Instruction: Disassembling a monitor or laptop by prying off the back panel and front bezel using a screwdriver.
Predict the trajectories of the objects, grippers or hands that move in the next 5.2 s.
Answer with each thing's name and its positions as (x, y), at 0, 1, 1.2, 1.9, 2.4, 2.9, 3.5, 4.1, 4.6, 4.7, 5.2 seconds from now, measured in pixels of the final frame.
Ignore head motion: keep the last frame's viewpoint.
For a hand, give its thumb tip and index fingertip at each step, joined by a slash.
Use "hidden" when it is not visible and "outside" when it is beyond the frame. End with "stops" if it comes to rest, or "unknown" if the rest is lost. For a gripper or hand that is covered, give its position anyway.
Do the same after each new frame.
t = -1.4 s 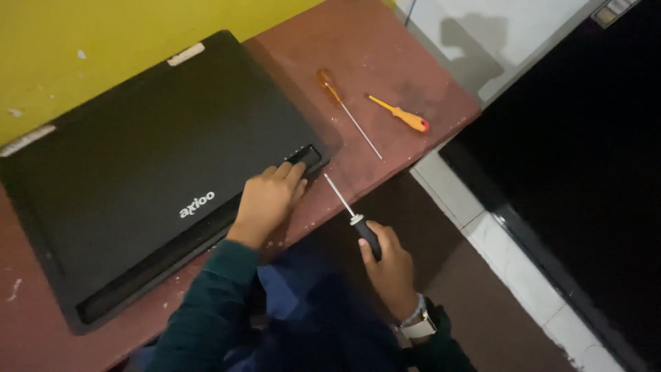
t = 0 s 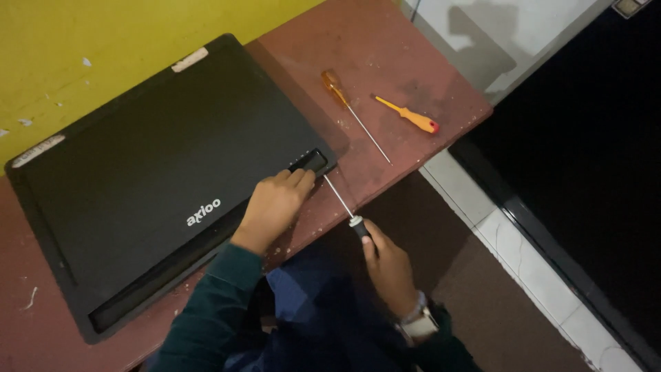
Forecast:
black Axioo screen bezel: (170, 178) (114, 197) (55, 225) (14, 256) (11, 250) outside hidden (196, 247) (344, 251) (400, 285) (400, 285)
LCD panel in black back cover: (170, 176) (170, 176) (170, 176) (170, 176) (170, 176) (170, 176) (170, 176) (170, 176) (170, 176) (170, 176) (169, 230)
black-handled screwdriver: (356, 221) (354, 215) (368, 218) (350, 142) (333, 166) (315, 194) stops
left hand: (299, 186)/(307, 181) (307, 175)/(305, 177) (306, 186)/(310, 180) (290, 157)/(292, 150) (290, 142)/(290, 143) (195, 148)/(189, 138) unknown
right hand: (367, 239)/(363, 223) (364, 233)/(361, 214) (379, 237)/(376, 220) (349, 157)/(349, 132) (309, 151)/(339, 117) (265, 137)/(293, 74) (131, 259)/(113, 255) (349, 192)/(348, 192) (403, 264)/(407, 256) (417, 298)/(421, 286) (371, 192)/(383, 178)

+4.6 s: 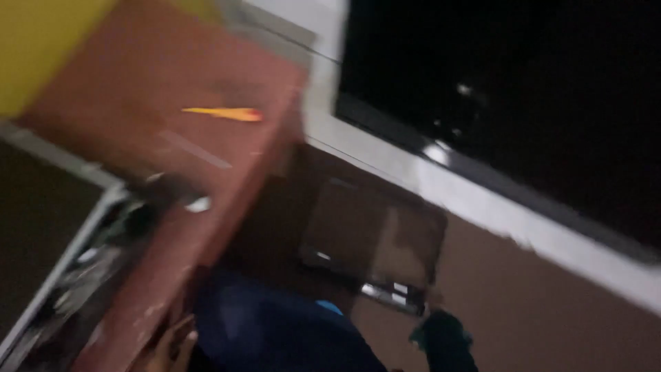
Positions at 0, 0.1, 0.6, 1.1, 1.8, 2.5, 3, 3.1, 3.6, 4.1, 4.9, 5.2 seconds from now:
black Axioo screen bezel: (372, 244) (426, 285) stops
LCD panel in black back cover: (41, 232) (41, 232) (202, 215) (199, 174) (223, 185) (226, 193) (228, 200) stops
amber-handled long screwdriver: (170, 137) (170, 137) (170, 137) (394, 119) (393, 165) (396, 164) (389, 166) (384, 167) (380, 173) (377, 177) (369, 169) (368, 167)
left hand: (190, 335)/(189, 319) (182, 336)/(178, 323) (144, 295)/(141, 295) (148, 304)/(144, 301) (138, 311)/(135, 313) (138, 308)/(136, 310) (138, 310)/(133, 310) (134, 298)/(113, 297) (365, 120)/(372, 114) (356, 147)/(359, 119) (354, 159)/(350, 160) (356, 166)/(345, 163)
right hand: (421, 299)/(425, 294) (431, 338)/(437, 328) (401, 196)/(412, 186) (397, 122)/(405, 122) (361, 147)/(368, 115) (363, 138)/(370, 115) (356, 142)/(360, 112) (352, 142)/(354, 117) (364, 162)/(358, 162) (361, 181)/(359, 185) (351, 180)/(347, 178) (357, 184)/(352, 186)

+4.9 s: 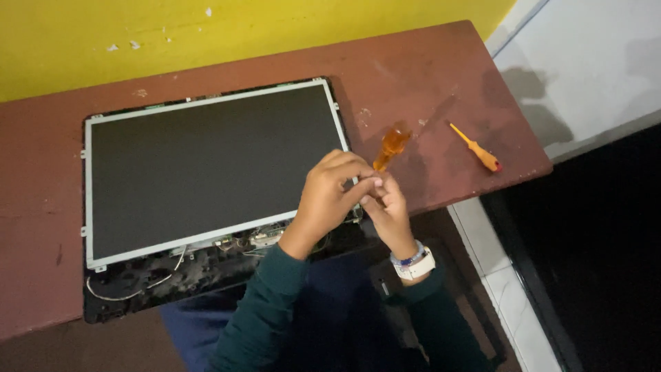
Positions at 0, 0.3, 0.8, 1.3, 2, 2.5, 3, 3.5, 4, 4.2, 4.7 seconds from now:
amber-handled long screwdriver: (382, 163) (379, 161) (391, 163) (386, 160) (406, 148) (371, 130) (213, 138) (335, 152) (318, 150) (232, 154) (101, 186)
left hand: (379, 179)/(373, 179) (380, 186)/(367, 179) (384, 183)/(370, 177) (374, 187)/(360, 186) (347, 212)/(348, 196) (302, 202)/(301, 203) (171, 228)/(170, 229) outside (1, 256)/(5, 249) (95, 263)/(106, 260) (98, 242)/(117, 250)
right hand: (365, 188)/(360, 184) (370, 191)/(363, 190) (373, 196)/(373, 190) (368, 198)/(365, 195) (364, 186)/(359, 185) (316, 182)/(313, 183) (175, 206)/(173, 204) (293, 200)/(295, 200) (272, 201)/(273, 201) (198, 213)/(199, 210) (100, 240)/(97, 229)

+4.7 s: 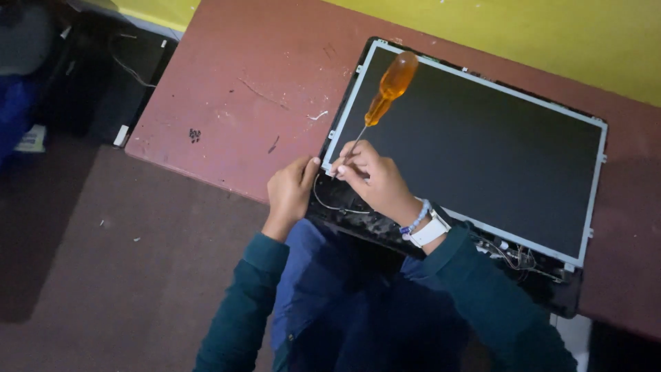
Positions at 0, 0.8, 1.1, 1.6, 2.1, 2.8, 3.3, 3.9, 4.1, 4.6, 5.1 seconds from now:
LCD panel in black back cover: (460, 170) (460, 170) (460, 170) (460, 170) (479, 171) (471, 177) (471, 177) (471, 177) (471, 177) (465, 175) (483, 163)
black-handled screwdriver: hidden hidden hidden hidden hidden (614, 262) (646, 296) outside outside hidden hidden
amber-handled long screwdriver: (370, 122) (342, 143) (344, 128) (341, 134) (326, 128) (305, 154) (290, 146) (270, 136) (291, 139) (280, 136) (331, 155)
left hand: (317, 160)/(316, 172) (310, 133)/(300, 122) (346, 114)/(362, 112) (367, 121)/(344, 113) (345, 129)/(333, 115) (314, 161)/(327, 162) (301, 150)/(322, 156) (285, 134)/(293, 152) (295, 143)/(320, 158) (301, 140)/(307, 167) (356, 169)/(336, 181)
right hand: (339, 166)/(340, 156) (335, 159)/(333, 156) (336, 159)/(329, 166) (354, 180)/(345, 156) (604, 271)/(608, 247) (580, 302)/(602, 280) (608, 282)/(619, 291) outside outside (578, 256)/(582, 245) (634, 229)/(653, 218)

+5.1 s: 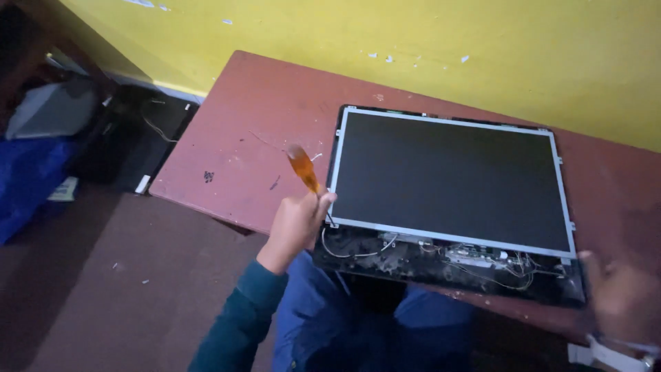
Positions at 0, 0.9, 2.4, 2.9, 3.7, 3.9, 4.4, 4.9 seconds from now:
LCD panel in black back cover: (449, 196) (469, 161) stops
amber-handled long screwdriver: (315, 188) (335, 200) (345, 120) (357, 113) (382, 110) (386, 108) (516, 72) (530, 65)
left hand: (335, 199)/(320, 210) (339, 215)/(333, 217) (358, 154)/(349, 157) (354, 158)/(349, 157) (356, 166)/(353, 162) (357, 167)/(353, 162) (337, 152)/(336, 151) (227, 139)/(229, 143)
right hand: (586, 249)/(602, 240) (327, 206)/(333, 204) (351, 147)/(355, 137) (354, 136)/(353, 127) (371, 132)/(358, 118) (374, 130)/(363, 118) (464, 97)/(450, 84) (474, 88)/(462, 83)

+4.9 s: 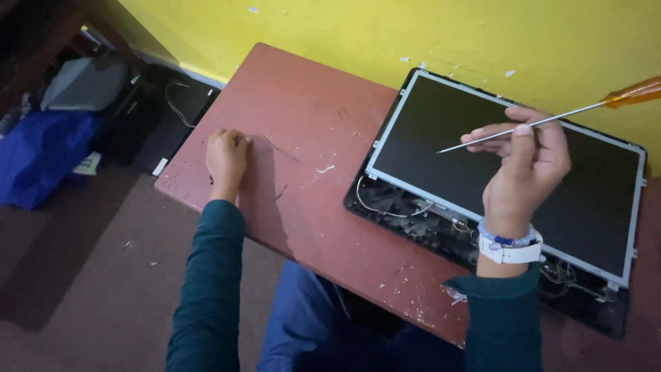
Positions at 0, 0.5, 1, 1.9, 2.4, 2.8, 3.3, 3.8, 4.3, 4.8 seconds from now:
LCD panel in black back cover: (501, 191) (501, 191) (501, 191) (506, 225) (521, 236) (488, 202) (455, 176) stops
amber-handled long screwdriver: (604, 102) (631, 103) outside (516, 270) (603, 313) (615, 269) (510, 265) (539, 277) (503, 257) (484, 262)
left hand: (242, 135)/(244, 139) (230, 137)/(239, 134) (242, 139)/(247, 140) (410, 335)/(397, 313) (418, 298)/(434, 254) (400, 287)/(403, 254) (365, 242)/(370, 213) (364, 245)/(364, 213) stops
right hand: (525, 121)/(511, 112) (543, 120)/(528, 109) (594, 125)/(580, 111) (474, 273)/(462, 270) (547, 319)/(531, 308) (557, 277)/(544, 265) (473, 275)/(461, 275) (488, 281)/(467, 275) (473, 269)/(460, 271) (457, 272)/(445, 277)

